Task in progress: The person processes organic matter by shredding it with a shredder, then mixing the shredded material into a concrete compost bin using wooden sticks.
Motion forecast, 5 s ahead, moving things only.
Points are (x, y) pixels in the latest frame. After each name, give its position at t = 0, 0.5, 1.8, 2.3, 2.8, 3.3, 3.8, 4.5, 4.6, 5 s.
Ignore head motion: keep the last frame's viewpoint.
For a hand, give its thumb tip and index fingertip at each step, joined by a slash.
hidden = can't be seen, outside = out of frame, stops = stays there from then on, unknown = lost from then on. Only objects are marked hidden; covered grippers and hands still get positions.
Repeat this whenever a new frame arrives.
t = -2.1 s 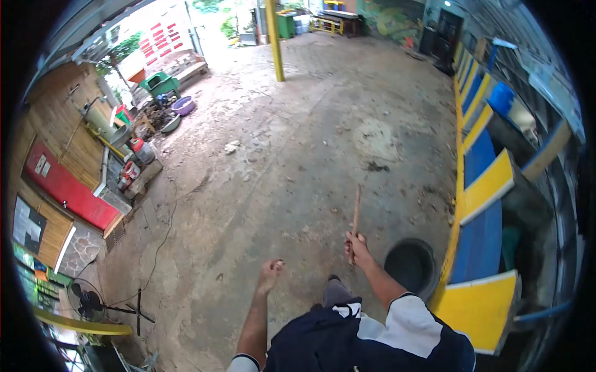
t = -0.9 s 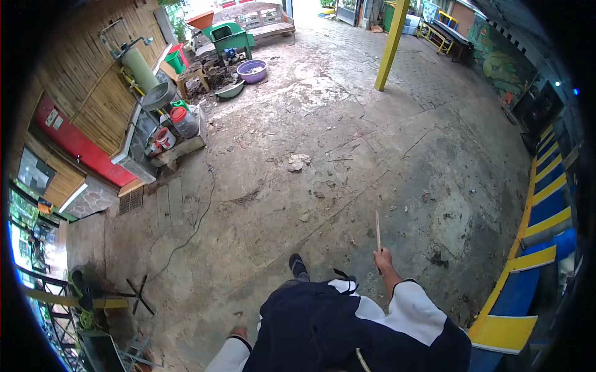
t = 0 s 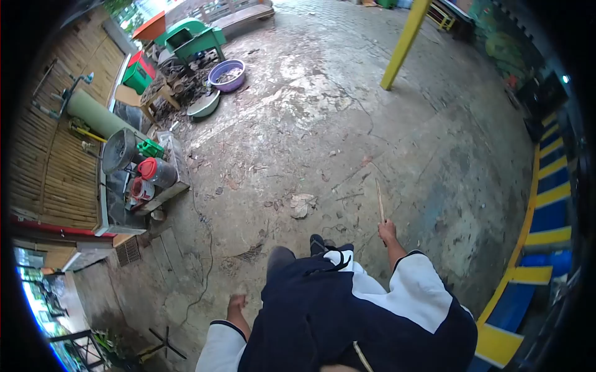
long light wooden stick: (381, 206) (322, 132) (266, 60) (259, 59) (210, 47) (191, 52) (195, 45) (193, 44) (194, 52) (192, 41)
left hand: (244, 294)/(248, 298) (224, 232)/(227, 239) (195, 136)/(197, 140) (185, 88)/(186, 92) (194, 133)/(196, 137) (186, 106)/(187, 109) (190, 113)/(192, 116) (191, 111)/(192, 115) (191, 110)/(193, 114) (189, 89)/(190, 92)
right hand: (381, 223)/(383, 223) (323, 147)/(326, 147) (268, 66)/(272, 67) (259, 63)/(265, 63) (222, 47)/(223, 46) (196, 54)/(200, 55) (198, 51)/(203, 52) (197, 49)/(201, 51) (200, 56)/(204, 57) (197, 45)/(201, 45)

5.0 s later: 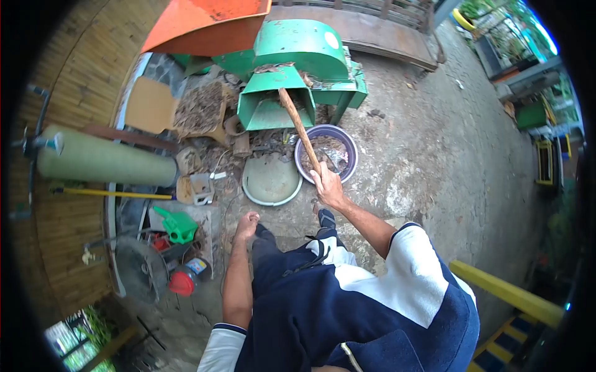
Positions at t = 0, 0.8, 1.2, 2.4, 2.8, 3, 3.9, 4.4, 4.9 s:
long light wooden stick: (301, 131) (301, 133) (285, 102) (311, 114) (310, 118) (308, 117) (296, 104) (243, 139) (214, 321)
thin dark bent stick: hidden hidden hidden hidden hidden (180, 145) (235, 262) (278, 323) (282, 335)
left hand: (257, 217)/(256, 214) (196, 223)/(198, 223) (202, 210)/(204, 209) (192, 145)/(192, 147) (186, 141)/(185, 145) (181, 152)/(181, 156) (252, 302)/(248, 303) (293, 326)/(292, 328) (297, 335)/(297, 334)
right hand: (312, 172)/(319, 169) (264, 161)/(268, 159) (281, 138)/(290, 140) (294, 149)/(295, 159) (290, 148)/(289, 160) (288, 147)/(287, 158) (303, 138)/(307, 133) (256, 167)/(263, 162) (234, 313)/(233, 307)

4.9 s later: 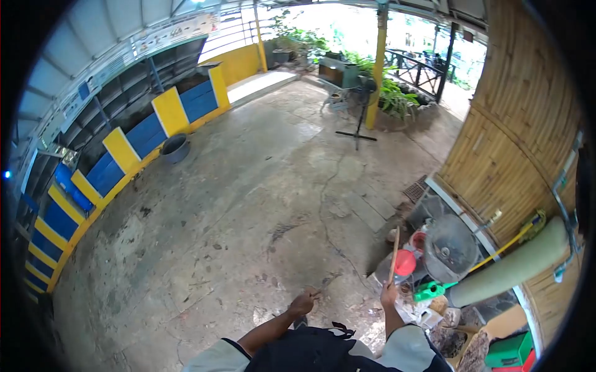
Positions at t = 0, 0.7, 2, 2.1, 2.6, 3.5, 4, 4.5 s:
long light wooden stick: (394, 258) (349, 252) (266, 130) (257, 118) (221, 86) (215, 85) (218, 77) (210, 85)
thin dark bent stick: (323, 288) (228, 279) (224, 135) (234, 126) (220, 111) (212, 89) (195, 125) (198, 127)
left hand: (310, 299)/(309, 297) (226, 289)/(224, 293) (215, 144)/(217, 145) (221, 132)/(224, 133) (212, 115)/(213, 116) (214, 90)/(216, 91) (195, 125)/(193, 129) (196, 127)/(195, 129)
right hand: (385, 283)/(388, 286) (352, 263)/(358, 266) (262, 139)/(262, 143) (253, 124)/(252, 128) (225, 89)/(222, 94) (214, 88)/(214, 90) (220, 78)/(222, 80) (214, 84)/(217, 86)

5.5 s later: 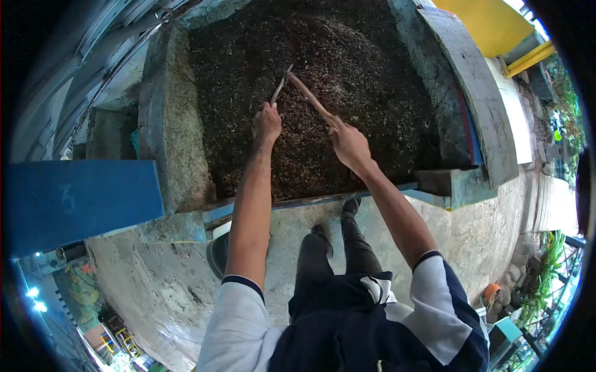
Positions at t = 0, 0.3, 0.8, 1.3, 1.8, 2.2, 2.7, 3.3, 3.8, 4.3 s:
long light wooden stick: (312, 99) (293, 71) (278, 44) (338, 36) (397, 80) (378, 85) (272, 100) (258, 132) (348, 105) (424, 86)
thin dark bent stick: (279, 88) (240, 96) (240, 145) (216, 67) (297, 54) (329, 88) (250, 115) (250, 152) (322, 125) (412, 87)
left hand: (274, 104)/(270, 109) (241, 105)/(240, 113) (242, 150)/(245, 160) (212, 86)/(218, 99) (305, 65)/(301, 71) (328, 102)/(323, 107) (255, 126)/(258, 137) (253, 150)/(264, 156) (331, 126)/(330, 138) (411, 97)/(403, 104)
right hand: (336, 131)/(335, 115) (312, 96)/(310, 83) (296, 58)/(292, 46) (346, 50)/(343, 40) (398, 86)/(402, 78) (375, 93)/(379, 92) (270, 123)/(277, 93) (272, 146)/(275, 139) (356, 117)/(361, 119) (428, 108)/(421, 114)

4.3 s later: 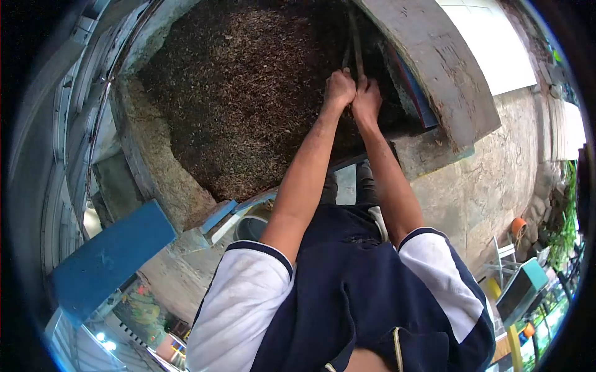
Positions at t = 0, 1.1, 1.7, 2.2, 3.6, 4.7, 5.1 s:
long light wooden stick: (358, 51) (273, 123) (227, 179) (276, 155) (326, 128) (243, 179) (290, 166)
thin dark bent stick: (346, 56) (242, 147) (228, 182) (263, 152) (303, 124) (232, 182) (273, 165)
left hand: (347, 68)/(344, 75) (242, 153)/(250, 163) (237, 173)/(232, 173) (269, 156)/(276, 159) (302, 131)/(305, 138) (239, 184)/(246, 189) (283, 166)/(292, 173)
right hand: (367, 75)/(365, 81) (274, 137)/(275, 112) (242, 193)/(246, 189) (285, 160)/(296, 166) (322, 146)/(329, 148) (257, 189)/(264, 183) (300, 177)/(312, 179)

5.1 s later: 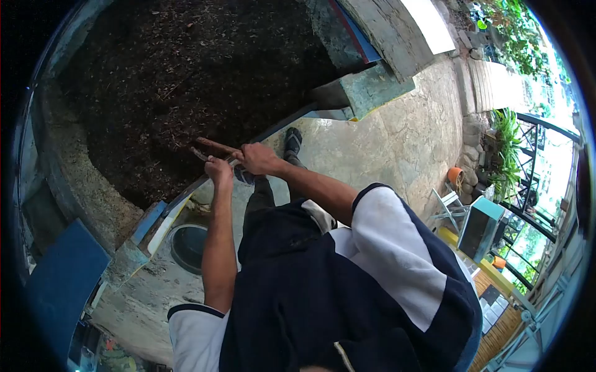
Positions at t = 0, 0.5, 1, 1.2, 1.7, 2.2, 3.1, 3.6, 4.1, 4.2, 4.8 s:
long light wooden stick: (221, 147) (278, 110) (306, 88) (294, 93) (200, 145) (146, 189) (296, 85) (229, 127) (163, 206) (154, 197) (213, 161)
thin dark bent stick: (199, 154) (253, 106) (296, 62) (280, 78) (186, 152) (125, 189) (303, 78) (200, 133) (142, 195) (133, 197) (194, 176)
left hand: (211, 153)/(222, 160) (269, 112)/(271, 123) (286, 79)/(284, 91) (272, 92)/(269, 102) (187, 167)/(195, 175) (143, 197)/(154, 196) (305, 105)/(300, 115) (199, 150)/(203, 158) (157, 204)/(170, 203) (152, 206)/(164, 205) (211, 183)/(225, 183)
right hand: (234, 156)/(247, 158) (293, 127)/(299, 129) (301, 118)/(305, 118) (287, 118)/(293, 120) (205, 168)/(217, 166) (172, 199)/(179, 192) (310, 123)/(311, 117) (236, 156)/(243, 155) (184, 217)/(189, 208) (179, 211)/(185, 201) (237, 168)/(250, 166)

